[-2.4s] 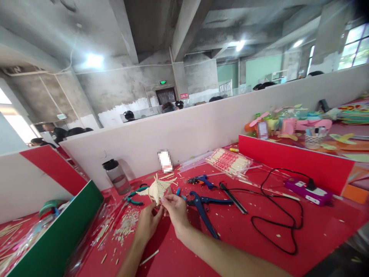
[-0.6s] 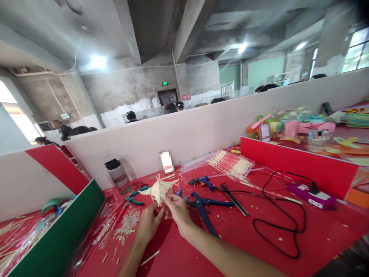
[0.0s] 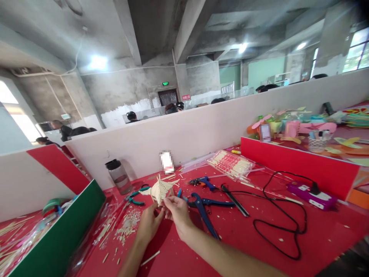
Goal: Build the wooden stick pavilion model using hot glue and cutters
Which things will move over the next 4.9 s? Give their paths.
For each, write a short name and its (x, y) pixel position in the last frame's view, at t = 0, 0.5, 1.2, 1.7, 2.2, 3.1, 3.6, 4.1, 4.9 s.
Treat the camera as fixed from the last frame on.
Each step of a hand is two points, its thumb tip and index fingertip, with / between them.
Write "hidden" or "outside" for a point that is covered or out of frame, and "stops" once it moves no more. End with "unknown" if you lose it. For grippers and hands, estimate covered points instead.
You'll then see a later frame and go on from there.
short wooden stick piece: (163, 202) (164, 199) (163, 202) (162, 203) (162, 203) (162, 202) (161, 203) (162, 203) (166, 210)
right hand: (162, 198)/(164, 202) (165, 197)/(166, 201) (163, 198)/(163, 201) (164, 197)/(163, 201) (163, 198)/(163, 200) (164, 198)/(165, 200) (164, 198)/(165, 199) (164, 199)/(165, 200) (167, 209)/(170, 213)

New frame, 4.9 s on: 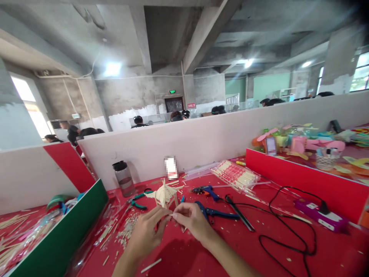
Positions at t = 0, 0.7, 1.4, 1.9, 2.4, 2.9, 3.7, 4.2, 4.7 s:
large dark blue cutters: (208, 213) (206, 218) (179, 232) (179, 230) (179, 230) (179, 229) (179, 229) (184, 221) (188, 215)
short wooden stick piece: (171, 215) (165, 205) (163, 205) stops
left hand: (167, 216)/(173, 215) (161, 209)/(164, 209) (162, 207)/(163, 209) (158, 209)/(162, 210) (157, 211)/(164, 211) (158, 212)/(164, 211) (155, 214)/(163, 211) (156, 217)/(164, 214) (159, 209)/(163, 212)
right hand: (173, 214)/(174, 218) (207, 230)/(209, 206) (180, 224)/(174, 221) stops

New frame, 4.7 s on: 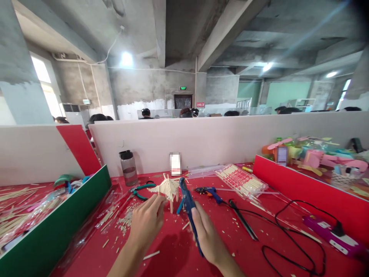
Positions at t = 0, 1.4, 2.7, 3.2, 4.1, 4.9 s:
large dark blue cutters: (191, 212) (211, 214) (216, 212) stops
short wooden stick piece: (166, 200) (179, 215) (181, 212) stops
left hand: (162, 202)/(166, 205) (177, 218)/(179, 221) (178, 214)/(179, 219) (179, 215)/(179, 220) (178, 213)/(180, 217) (180, 213)/(184, 215)
right hand: (195, 210)/(190, 201) (192, 220)/(190, 205) (186, 210)/(183, 214) stops

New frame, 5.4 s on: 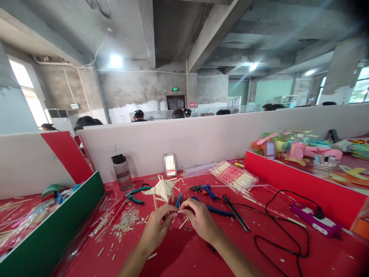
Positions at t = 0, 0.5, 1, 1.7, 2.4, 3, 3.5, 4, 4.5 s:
blue hot glue gun: (205, 189) (205, 189) (205, 189) (205, 188) (201, 174) (204, 170) (202, 180) (192, 187) (189, 185)
short wooden stick piece: (178, 212) (178, 213) (177, 214) (160, 209) (159, 207) (157, 208) (157, 208) (158, 208) (160, 210)
left hand: (174, 213)/(177, 215) (175, 214)/(180, 215) (175, 214)/(179, 217) (161, 209)/(160, 211) (162, 208)/(158, 213) (159, 208)/(156, 212) (159, 208)/(156, 213) (159, 209)/(156, 214) (161, 210)/(157, 216)
right hand: (181, 208)/(181, 213) (181, 209)/(181, 214) (180, 211)/(179, 215) (207, 190)/(211, 187) (207, 179)/(210, 179) (204, 184)/(202, 179) (199, 186)/(196, 187) (188, 193)/(185, 193) (185, 190)/(182, 193)

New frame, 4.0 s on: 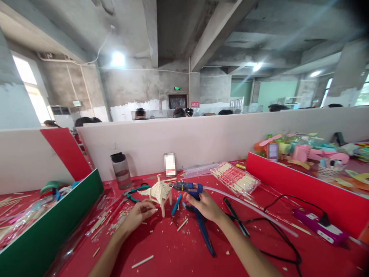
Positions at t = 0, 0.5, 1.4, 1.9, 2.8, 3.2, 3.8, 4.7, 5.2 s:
blue hot glue gun: (191, 189) (188, 187) (189, 198) (186, 202) (186, 202) (186, 202) (186, 203) (190, 202) (190, 202)
right hand: (187, 195)/(184, 195) (184, 191)/(181, 194) (184, 203)/(184, 204) (181, 204)/(186, 211) (181, 205)/(184, 210) (181, 206)/(186, 210) (181, 206)/(187, 212) (185, 205)/(189, 210) (185, 205)/(189, 210)

